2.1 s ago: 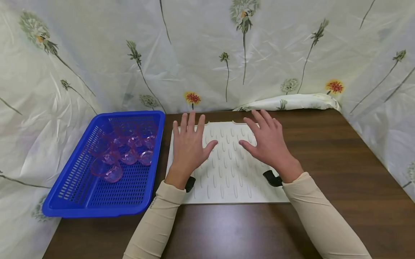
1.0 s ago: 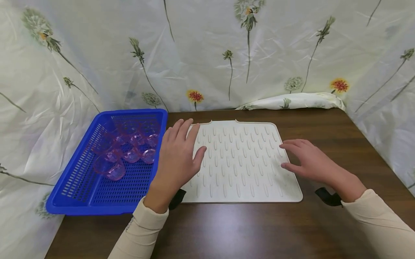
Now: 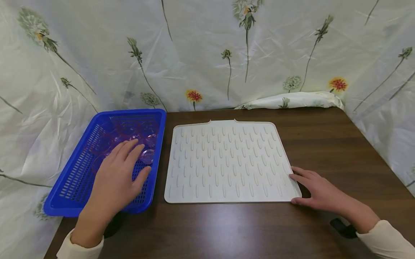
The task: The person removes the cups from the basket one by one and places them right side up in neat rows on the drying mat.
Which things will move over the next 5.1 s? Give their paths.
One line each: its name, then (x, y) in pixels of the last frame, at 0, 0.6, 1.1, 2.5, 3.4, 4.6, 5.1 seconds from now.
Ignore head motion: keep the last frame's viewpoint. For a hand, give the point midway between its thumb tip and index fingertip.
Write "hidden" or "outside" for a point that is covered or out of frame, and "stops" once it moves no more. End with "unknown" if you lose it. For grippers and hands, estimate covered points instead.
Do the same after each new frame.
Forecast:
pink transparent cup: (109, 169) (109, 169) (109, 169) (107, 168) (109, 169) (102, 145) (121, 132)
left hand: (156, 156) (115, 163) (101, 158) (116, 161) (124, 163) (115, 137) (133, 124)

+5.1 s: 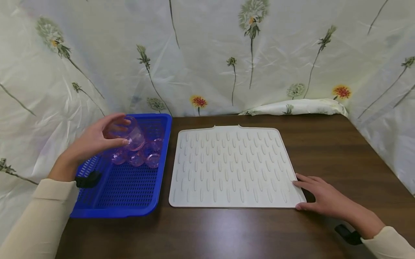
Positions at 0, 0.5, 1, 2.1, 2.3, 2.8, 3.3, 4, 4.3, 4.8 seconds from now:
pink transparent cup: (129, 135) (158, 120) (190, 114) (241, 122) (249, 125) (263, 128) (267, 132) stops
left hand: (140, 128) (168, 115) (201, 108) (249, 118) (256, 120) (269, 125) (273, 129) (275, 131) stops

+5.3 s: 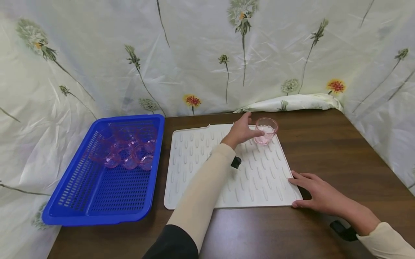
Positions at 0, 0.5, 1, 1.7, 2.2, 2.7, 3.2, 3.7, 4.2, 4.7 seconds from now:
left hand: (263, 123) (243, 108) (195, 120) (140, 137) (117, 142) (115, 148) stops

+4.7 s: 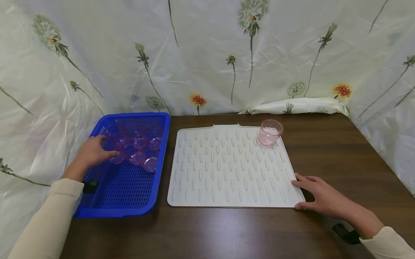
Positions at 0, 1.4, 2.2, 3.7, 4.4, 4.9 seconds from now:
pink transparent cup: (113, 149) (120, 121) (161, 110) (230, 125) (231, 128) (239, 131)
left hand: (124, 144) (131, 114) (173, 104) (240, 121) (242, 124) (250, 127)

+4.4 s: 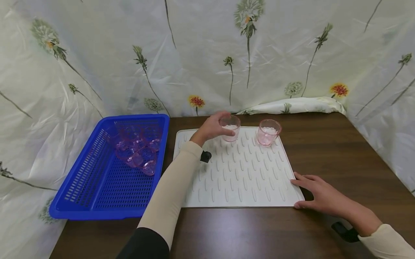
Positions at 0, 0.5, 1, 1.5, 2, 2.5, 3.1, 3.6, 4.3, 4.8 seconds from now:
pink transparent cup: (230, 128) (238, 132) stops
left hand: (240, 124) (248, 128) (249, 129) (249, 129) (249, 128) (244, 115) (227, 111) (200, 115) (142, 132) (135, 137)

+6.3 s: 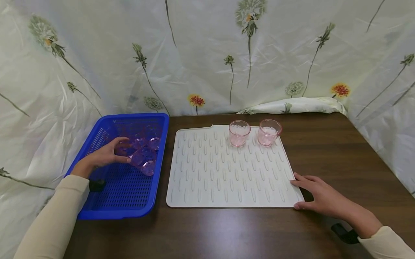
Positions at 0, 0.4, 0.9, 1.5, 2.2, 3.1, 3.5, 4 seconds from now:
pink transparent cup: (130, 153) (128, 153) (110, 147) (124, 122) (149, 104) (206, 113) (209, 126) (210, 132)
left hand: (142, 148) (139, 147) (122, 139) (135, 116) (161, 98) (215, 109) (220, 120) (220, 126)

